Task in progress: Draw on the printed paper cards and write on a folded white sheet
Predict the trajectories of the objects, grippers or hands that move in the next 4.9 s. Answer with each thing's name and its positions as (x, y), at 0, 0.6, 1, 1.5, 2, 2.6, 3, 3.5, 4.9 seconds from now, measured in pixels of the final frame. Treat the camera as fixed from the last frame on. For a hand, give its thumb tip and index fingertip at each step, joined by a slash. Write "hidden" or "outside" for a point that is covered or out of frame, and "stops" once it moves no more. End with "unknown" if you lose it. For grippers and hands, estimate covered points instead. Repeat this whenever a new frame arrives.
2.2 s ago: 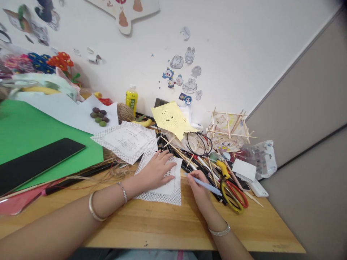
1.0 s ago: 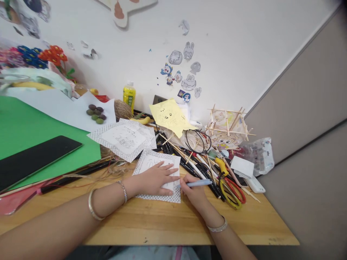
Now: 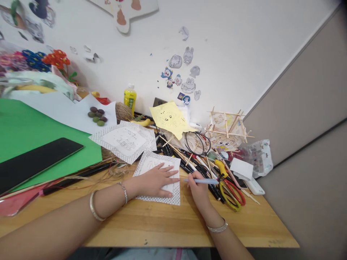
light blue pen: (203, 181) (196, 183) (195, 183) (196, 182) (196, 181) (196, 180) stops
left hand: (173, 199)/(181, 181) (172, 203)/(183, 181) (172, 205)/(183, 180) stops
right hand: (188, 175)/(191, 186) (180, 180)/(185, 191) (179, 182)/(186, 192) (180, 183)/(186, 192) (180, 181)/(185, 189) (180, 180)/(185, 188) (181, 181)/(186, 188) (181, 178)/(186, 187) (183, 179)/(187, 186)

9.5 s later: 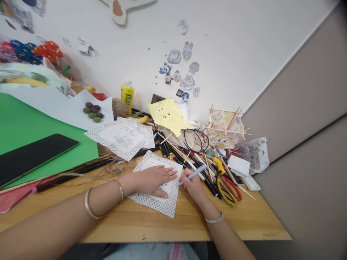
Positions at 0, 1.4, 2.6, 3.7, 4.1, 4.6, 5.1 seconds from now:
left hand: (168, 200)/(179, 177) (167, 202)/(178, 176) (166, 208)/(178, 178) (167, 205)/(177, 178) (167, 206)/(177, 178) stops

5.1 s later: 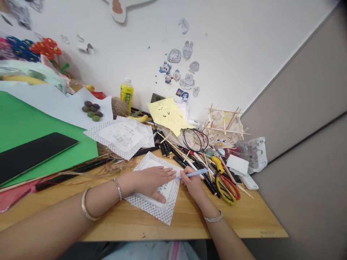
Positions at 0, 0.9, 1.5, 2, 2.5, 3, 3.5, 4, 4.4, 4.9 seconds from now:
light blue pen: (193, 174) (194, 173) (202, 173) (185, 188) (191, 189) (211, 192) (186, 185) stops
white paper card with crosshatched border: (155, 186) (155, 186) (154, 184) (154, 194) (163, 180) (165, 177) (169, 180) stops
left hand: (165, 207)/(176, 176) (166, 206)/(177, 176) (160, 205)/(174, 173) (161, 201)/(178, 178) (160, 173)/(168, 154) (166, 190)/(171, 169) (165, 192)/(174, 172) (162, 198)/(173, 171) stops
right hand: (181, 172)/(185, 180) (183, 174)/(186, 181) (189, 166)/(189, 171) (175, 178)/(173, 174) (186, 174)/(184, 175) (201, 172)/(195, 168) (170, 188)/(173, 189) (166, 187)/(174, 194) stops

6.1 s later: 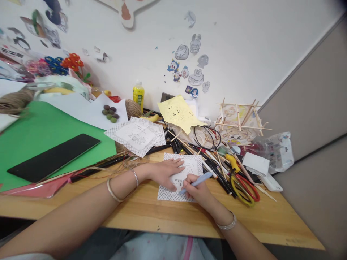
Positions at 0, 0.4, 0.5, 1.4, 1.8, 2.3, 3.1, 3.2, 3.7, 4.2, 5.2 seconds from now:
right hand: (180, 183)/(188, 190) (182, 185)/(189, 191) (182, 185)/(190, 191) (183, 183)/(190, 190) (184, 183)/(190, 189) (187, 186)/(192, 191) (183, 182)/(190, 189) (183, 182)/(190, 189) (184, 181)/(191, 189) (186, 185)/(193, 190) (185, 180)/(189, 189)

